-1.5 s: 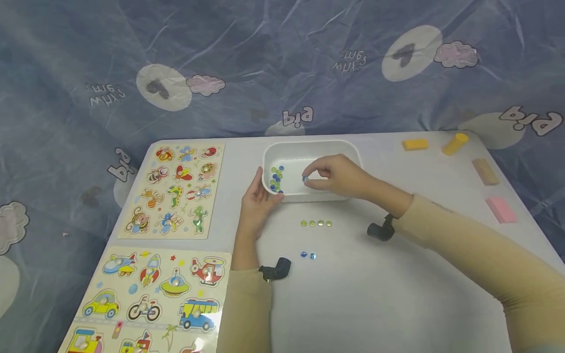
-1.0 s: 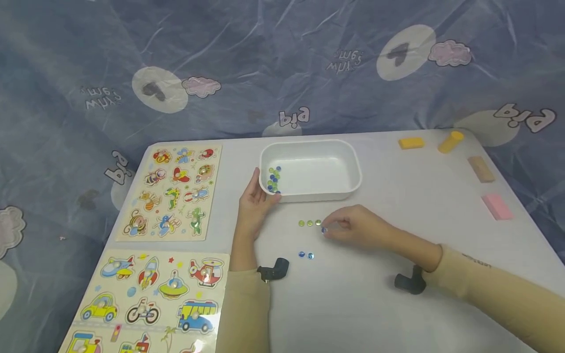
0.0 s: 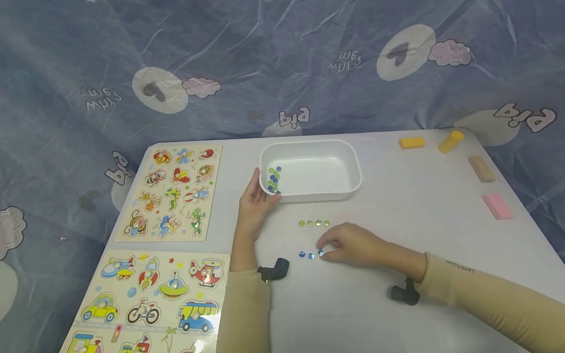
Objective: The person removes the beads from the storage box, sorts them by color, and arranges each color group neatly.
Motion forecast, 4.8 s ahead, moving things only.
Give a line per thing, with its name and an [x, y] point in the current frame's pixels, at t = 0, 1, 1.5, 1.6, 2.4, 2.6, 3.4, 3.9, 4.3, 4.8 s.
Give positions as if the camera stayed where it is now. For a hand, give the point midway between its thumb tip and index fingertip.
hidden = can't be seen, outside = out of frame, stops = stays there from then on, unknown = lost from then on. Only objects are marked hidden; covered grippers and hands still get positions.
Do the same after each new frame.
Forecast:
blue glass bead: hidden hidden hidden hidden [290, 170] [302, 175] [332, 242] [332, 253] stops
right hand: [327, 256] [303, 182] [290, 194] [288, 195] [296, 173] [308, 179] [338, 245] [338, 257] [340, 258] [332, 207]

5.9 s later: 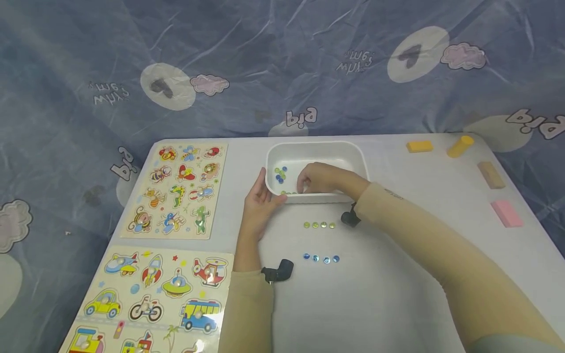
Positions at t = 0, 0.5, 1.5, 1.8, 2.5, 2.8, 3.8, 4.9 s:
blue glass bead: hidden [301, 182] [349, 240] [350, 257] stops
right hand: [308, 195] [307, 184] [355, 245] [357, 262] [357, 251] [356, 213] [315, 191] [299, 189]

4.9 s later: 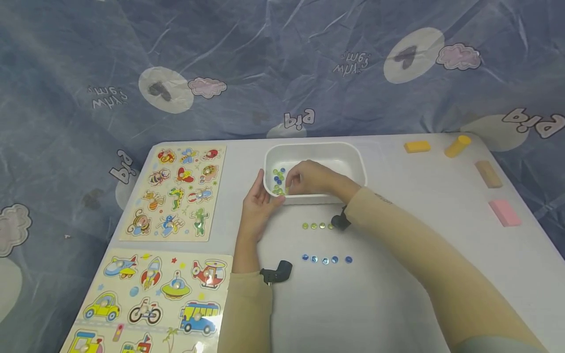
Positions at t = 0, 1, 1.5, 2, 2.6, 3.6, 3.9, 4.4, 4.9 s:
yellow-green glass bead: [287, 190] [340, 196] [343, 223] stops
right hand: [297, 190] [347, 200] [350, 227] [349, 229] [348, 208] [314, 193] [303, 194] [302, 195] [302, 186]

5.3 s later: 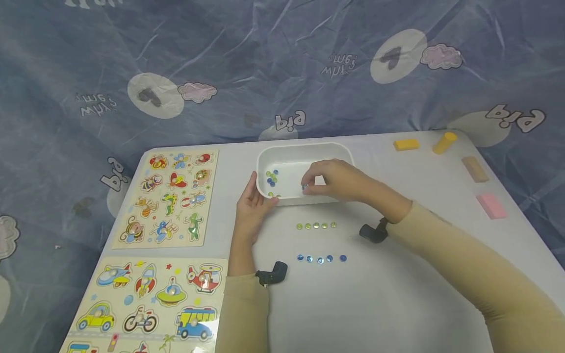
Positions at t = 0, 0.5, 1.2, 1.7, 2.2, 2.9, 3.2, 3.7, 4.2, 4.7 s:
blue glass bead: [305, 187] [347, 225] [358, 257] stops
yellow-green glass bead: hidden hidden hidden hidden hidden hidden hidden hidden [278, 183] [309, 177]
right hand: [310, 191] [356, 229] [365, 264] [364, 262] [352, 200] [308, 192] [296, 194] [285, 196] [286, 186] [315, 181]

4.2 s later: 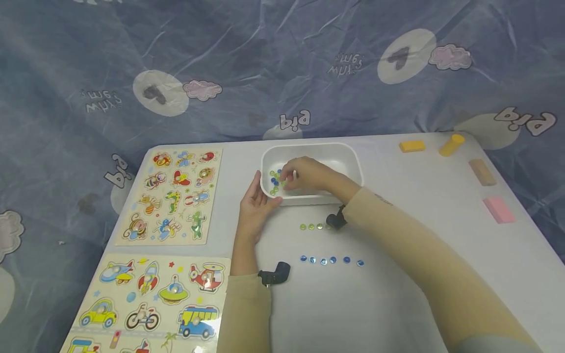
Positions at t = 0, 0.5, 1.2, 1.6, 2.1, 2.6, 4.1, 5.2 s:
yellow-green glass bead: [282, 183] [314, 177] [348, 222] stops
blue glass bead: hidden hidden hidden hidden hidden hidden [285, 183] [369, 240]
right hand: [290, 186] [320, 181] [356, 226] [354, 229] [355, 209] [325, 182] [291, 186] [374, 246]

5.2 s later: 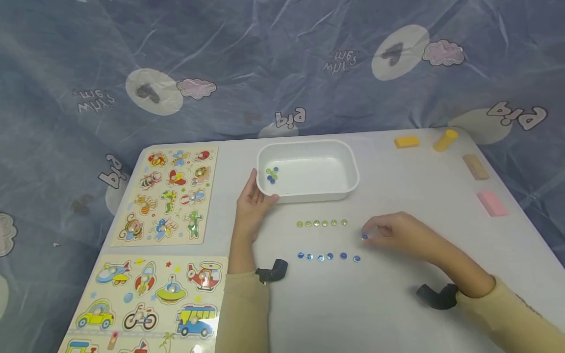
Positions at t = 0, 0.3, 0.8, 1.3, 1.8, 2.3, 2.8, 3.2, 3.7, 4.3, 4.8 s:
blue glass bead: [365, 236] [373, 252] [373, 253] [373, 260] stops
yellow-green glass bead: hidden hidden hidden hidden hidden hidden hidden [281, 182] [307, 178] [355, 213] [355, 221]
right hand: [370, 241] [377, 255] [378, 258] [377, 226] [328, 180] [300, 189] [289, 193] [286, 184] [315, 181] [362, 218] [361, 222]

